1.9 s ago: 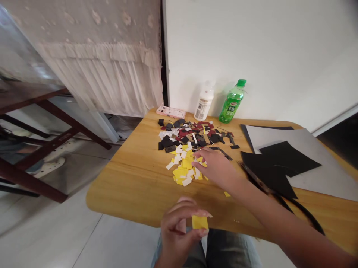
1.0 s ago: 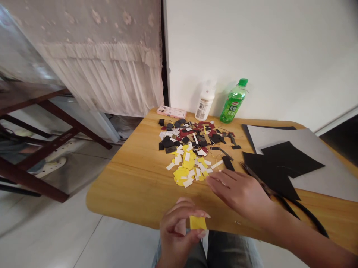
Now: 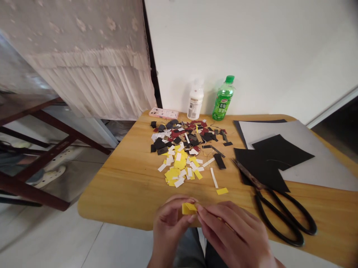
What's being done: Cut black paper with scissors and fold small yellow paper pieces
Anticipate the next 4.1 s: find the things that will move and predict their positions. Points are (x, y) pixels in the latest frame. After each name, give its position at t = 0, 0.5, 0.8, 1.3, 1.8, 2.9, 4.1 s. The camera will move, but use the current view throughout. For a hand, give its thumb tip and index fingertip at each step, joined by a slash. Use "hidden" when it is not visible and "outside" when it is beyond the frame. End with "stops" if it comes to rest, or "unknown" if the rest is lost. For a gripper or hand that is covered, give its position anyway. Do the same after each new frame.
stack of small yellow paper pieces: (187, 209) (189, 208) (188, 206) (186, 207) (187, 208) (200, 214) (188, 225)
left hand: (196, 213)/(193, 205) (196, 211)/(194, 201) (194, 209)/(192, 200) (191, 208)/(191, 203) (190, 212)/(191, 206) (205, 219)/(205, 206) (194, 234)/(189, 221)
right hand: (203, 213)/(197, 212) (205, 216)/(197, 215) (205, 215)/(195, 215) (204, 217)/(195, 215) (200, 219)/(195, 216) (198, 219)/(219, 225) (198, 220)/(212, 218)

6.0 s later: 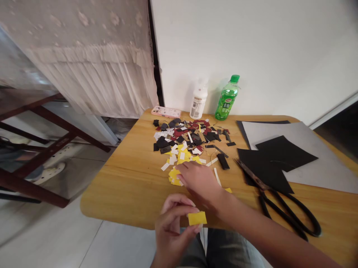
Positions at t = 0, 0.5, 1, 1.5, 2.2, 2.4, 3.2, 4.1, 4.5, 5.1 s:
stack of small yellow paper pieces: (197, 218) (198, 219) (199, 220) (199, 216) (208, 218) (210, 231) (214, 232) (205, 219) (206, 220) (205, 215)
small yellow paper piece: hidden hidden hidden hidden (224, 214) (223, 229) (224, 234) (225, 216) (213, 219) hidden
left hand: (201, 224)/(199, 213) (203, 224)/(200, 213) (203, 224)/(201, 213) (204, 220)/(202, 211) (212, 224)/(211, 214) (218, 244)/(217, 226) (220, 247)/(217, 225) (208, 226)/(207, 214) (213, 228)/(209, 214) (207, 219)/(206, 207)
right hand: (182, 174)/(179, 172) (190, 173)/(185, 175) (191, 178)/(187, 174) (197, 176)/(194, 178) (227, 212)/(224, 210) (229, 227)/(231, 205) (227, 235)/(228, 202) (226, 220)/(244, 204) (212, 223)/(233, 213) (208, 213)/(206, 201)

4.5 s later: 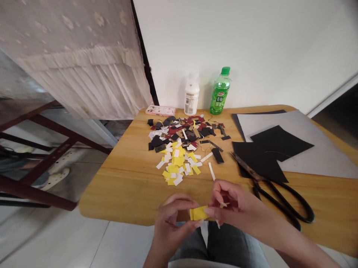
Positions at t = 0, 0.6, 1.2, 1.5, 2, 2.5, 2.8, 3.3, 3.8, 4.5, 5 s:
stack of small yellow paper pieces: (197, 214) (196, 209) (193, 204) (193, 205) (193, 203) (194, 205) (190, 205) (184, 202) (188, 204) (198, 223) (194, 210)
small yellow paper piece: hidden hidden hidden hidden (227, 216) (231, 213) (206, 198) (206, 198) (205, 200) (201, 223) hidden
left hand: (203, 221)/(200, 208) (199, 213)/(197, 202) (196, 206)/(195, 197) (196, 208)/(195, 199) (194, 207)/(194, 198) (195, 209)/(192, 202) (192, 208)/(191, 201) (184, 204)/(183, 198) (189, 207)/(187, 201) (207, 235)/(204, 217) (199, 217)/(197, 206)
right hand: (200, 217)/(222, 206) (199, 207)/(199, 196) (196, 196)/(191, 199) (195, 198)/(197, 203) (198, 209)/(193, 200) (203, 209)/(200, 205) (199, 212)/(195, 187) (214, 201)/(208, 196) (214, 201)/(210, 203) (208, 226)/(217, 204) (201, 214)/(215, 208)

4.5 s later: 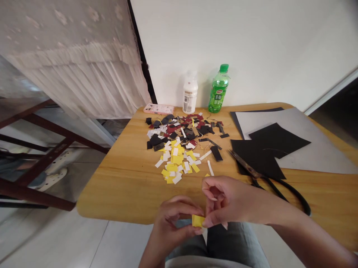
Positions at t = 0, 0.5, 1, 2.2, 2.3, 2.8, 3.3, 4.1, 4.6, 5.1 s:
stack of small yellow paper pieces: (197, 221) (193, 209) (198, 207) (185, 218) (181, 213) (184, 210) (187, 210) (186, 216) (187, 212) (176, 208)
left hand: (206, 232)/(203, 215) (198, 215)/(196, 205) (199, 215)/(202, 201) (182, 222)/(184, 214) (181, 219)/(181, 210) (189, 214)/(185, 205) (191, 217)/(187, 205) (188, 227)/(186, 213) (191, 223)/(191, 209) (174, 211)/(179, 202)
right hand: (207, 224)/(216, 201) (200, 212)/(214, 206) (196, 209)/(213, 218) (186, 223)/(197, 217) (184, 216)/(198, 214) (182, 162)/(181, 157) (183, 163)/(181, 161) (196, 225)/(208, 190) (197, 218)/(206, 190) (187, 222)/(198, 197)

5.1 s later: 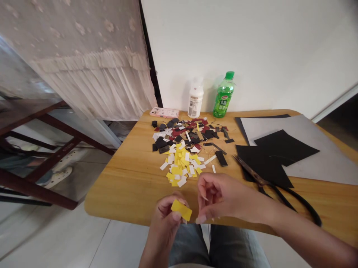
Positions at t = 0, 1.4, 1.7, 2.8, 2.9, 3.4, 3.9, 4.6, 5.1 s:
stack of small yellow paper pieces: (181, 210) (184, 202) (184, 202) (202, 219) (203, 219) (201, 220) (200, 217) (198, 211) (198, 211)
small yellow paper piece: (211, 183) (211, 183) (211, 183) (211, 183) (211, 183) (211, 183) (211, 183) (213, 183) (204, 209)
left hand: (181, 212)/(185, 204) (185, 205)/(186, 199) (185, 204)/(186, 197) (209, 225)/(204, 212) (210, 227)/(205, 213) (202, 227)/(198, 213) (204, 225)/(200, 211) (200, 218)/(198, 207) (204, 220)/(201, 205)
right hand: (193, 224)/(204, 199) (234, 203)/(233, 209) (254, 242)/(254, 253) (209, 211)/(207, 220) (208, 212)/(209, 221) (206, 213)/(208, 227) (205, 211)/(207, 224) (217, 180)/(214, 185) (209, 218)/(226, 193)

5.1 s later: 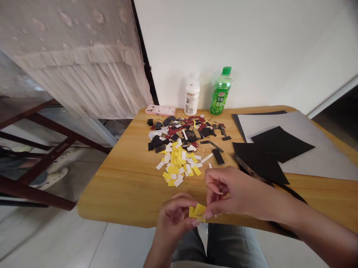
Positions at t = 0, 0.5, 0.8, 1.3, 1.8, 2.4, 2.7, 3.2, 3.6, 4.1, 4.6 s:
stack of small yellow paper pieces: (195, 213) (197, 223) (195, 227) (189, 209) (191, 211) (196, 216) (199, 222) (200, 228) (201, 223) (197, 210) (190, 216)
small yellow paper piece: (222, 187) (222, 187) (222, 187) (222, 187) (221, 187) (206, 220) (203, 225) hidden hidden hidden hidden
left hand: (200, 222)/(197, 206) (203, 239)/(203, 218) (198, 244)/(200, 222) (186, 210)/(189, 200) (190, 216)/(189, 204) (201, 225)/(200, 210) (207, 233)/(205, 216) (208, 241)/(207, 223) (206, 235)/(204, 217) (190, 226)/(193, 211) (186, 210)/(182, 238)
right hand: (206, 220)/(222, 194) (200, 237)/(216, 196) (200, 244)/(214, 201) (227, 184)/(223, 183) (226, 185)/(224, 188) (213, 226)/(224, 200) (210, 235)/(216, 200) (216, 251)/(214, 205) (212, 243)/(209, 204) (200, 225)/(207, 203) (196, 228)/(197, 208)

